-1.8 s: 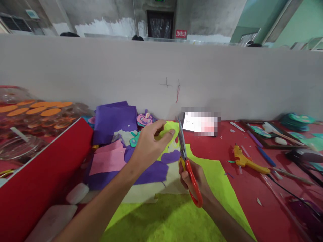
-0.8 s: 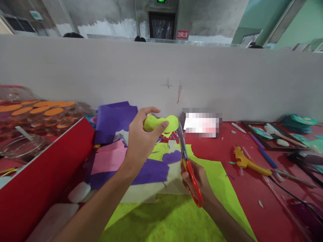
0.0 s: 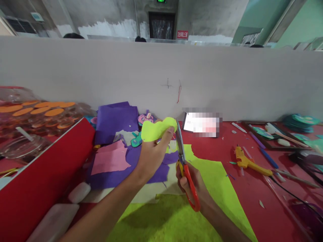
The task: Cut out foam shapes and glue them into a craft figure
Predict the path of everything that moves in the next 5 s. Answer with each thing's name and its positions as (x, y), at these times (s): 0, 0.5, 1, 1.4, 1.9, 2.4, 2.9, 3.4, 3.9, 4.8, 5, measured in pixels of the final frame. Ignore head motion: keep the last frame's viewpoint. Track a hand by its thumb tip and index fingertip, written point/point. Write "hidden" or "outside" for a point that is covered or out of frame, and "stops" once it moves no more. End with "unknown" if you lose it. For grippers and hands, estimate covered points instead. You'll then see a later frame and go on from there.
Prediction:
rounded lime green foam shape: (158, 129) (162, 131) (165, 132) (163, 130) (161, 126) (165, 131) (165, 133) (168, 137) (166, 137) (162, 121) (161, 121)
left hand: (173, 129)/(172, 133) (176, 131)/(176, 138) (181, 133)/(178, 141) (178, 133)/(176, 140) (175, 131)/(175, 136) (179, 135)/(177, 142) (179, 134)/(175, 146) (182, 136)/(176, 152) (181, 136)/(174, 152) (173, 129)/(170, 140) (172, 128)/(170, 139)
right hand: (182, 177)/(180, 178) (184, 174)/(177, 171) (184, 174)/(179, 173) (184, 175)/(181, 175) (181, 174)/(183, 175) (184, 173)/(180, 174) unknown

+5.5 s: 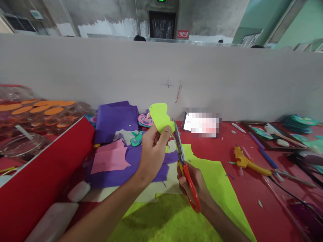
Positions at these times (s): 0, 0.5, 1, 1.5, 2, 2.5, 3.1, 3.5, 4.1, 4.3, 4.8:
rounded lime green foam shape: (161, 118) (162, 115) (162, 113) (163, 112) (163, 112) (174, 118) (178, 122) (176, 121) (179, 124) (179, 124) (176, 124)
left hand: (170, 127)/(170, 135) (167, 124)/(167, 134) (164, 123)/(163, 133) (161, 121)/(160, 132) (162, 122)/(160, 133) (172, 128)/(168, 139) (175, 131)/(170, 142) (174, 130)/(167, 142) (176, 133)/(169, 144) (177, 133)/(173, 144) (177, 128)/(175, 136)

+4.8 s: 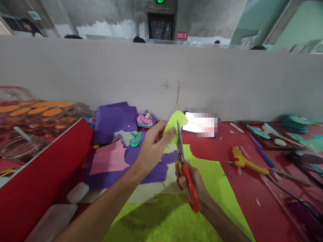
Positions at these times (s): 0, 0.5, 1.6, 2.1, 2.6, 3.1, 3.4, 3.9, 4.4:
rounded lime green foam shape: (174, 125) (174, 129) (172, 127) (170, 125) (174, 131) (175, 132) (174, 133) (175, 134) (177, 136)
left hand: (176, 128)/(173, 136) (176, 133)/(175, 139) (174, 130)/(173, 138) (171, 129)/(169, 137) (175, 133)/(168, 143) (175, 134)/(170, 143) (175, 134)/(169, 143) (175, 134)/(168, 143) (178, 138)/(174, 146)
right hand: (182, 177)/(179, 177) (184, 177)/(180, 179) (181, 175)/(182, 178) (180, 176)/(182, 178) (181, 172)/(175, 172) (181, 173)/(175, 170) (182, 170)/(176, 168) (181, 170)/(178, 170) (182, 170)/(180, 173)

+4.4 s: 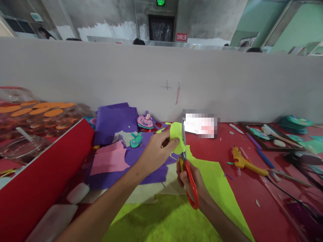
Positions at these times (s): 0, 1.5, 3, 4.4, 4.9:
rounded lime green foam shape: (177, 136) (181, 139) (164, 132) (163, 130) (161, 130)
left hand: (178, 139)/(174, 147) (176, 134)/(168, 142) (163, 124)/(160, 134) (165, 127)/(165, 132) (164, 126)/(165, 130)
right hand: (182, 170)/(180, 174) (183, 171)/(183, 176) (177, 173)/(183, 178) (177, 171)/(179, 175) (174, 173)/(181, 178)

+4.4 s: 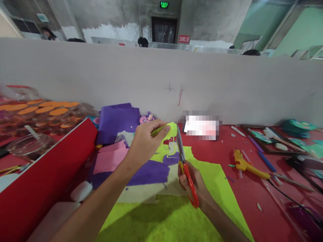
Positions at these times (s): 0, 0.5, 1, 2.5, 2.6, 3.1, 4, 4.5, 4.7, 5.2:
red and yellow handled scissors: (184, 166) (184, 167) (183, 168) (179, 170) (179, 170) (181, 169) (180, 168) (179, 168) (171, 174) (155, 187)
rounded lime green foam shape: (167, 131) (164, 131) (159, 130) (152, 135) (154, 135) (158, 137) (158, 133) (161, 132) (161, 130) (168, 146)
thin lime green foam offcut loop: hidden hidden hidden (169, 160) (169, 160) (169, 160) (168, 160) (159, 170) stops
left hand: (168, 127)/(168, 133) (167, 127)/(168, 131) (163, 127)/(163, 131) (157, 132)/(157, 136) (159, 132)/(158, 137) (165, 133)/(160, 139) (155, 127)/(159, 130) (161, 126)/(159, 126) (162, 125)/(157, 125) (168, 141)/(167, 142)
right hand: (180, 171)/(181, 176) (176, 174)/(183, 178) (173, 177)/(183, 180) (169, 177)/(183, 179) (175, 165)/(183, 176) (174, 172)/(182, 178) (174, 177)/(185, 178) (173, 171)/(182, 173) (169, 177)/(173, 173) (163, 196)/(157, 186)

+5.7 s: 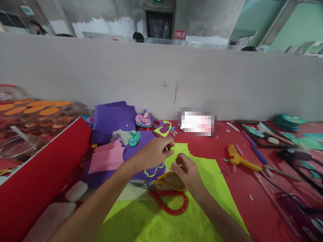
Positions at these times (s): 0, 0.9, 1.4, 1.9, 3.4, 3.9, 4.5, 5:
rounded lime green foam shape: (171, 159) (184, 153) (185, 152) (175, 144) (173, 151) stops
thin lime green foam offcut loop: (154, 169) (145, 120) (154, 131) stops
left hand: (173, 151)/(172, 152) (150, 129)/(148, 118) (165, 153)/(166, 152) (154, 140)/(159, 137) (165, 146)/(169, 147) (171, 150)/(171, 147) stops
right hand: (172, 162)/(177, 165) (181, 154)/(188, 162) (182, 154)/(187, 158) (175, 147)/(178, 147) (179, 148)/(179, 149) (178, 149)/(179, 150) (181, 149)/(179, 148) (232, 158)/(226, 155)

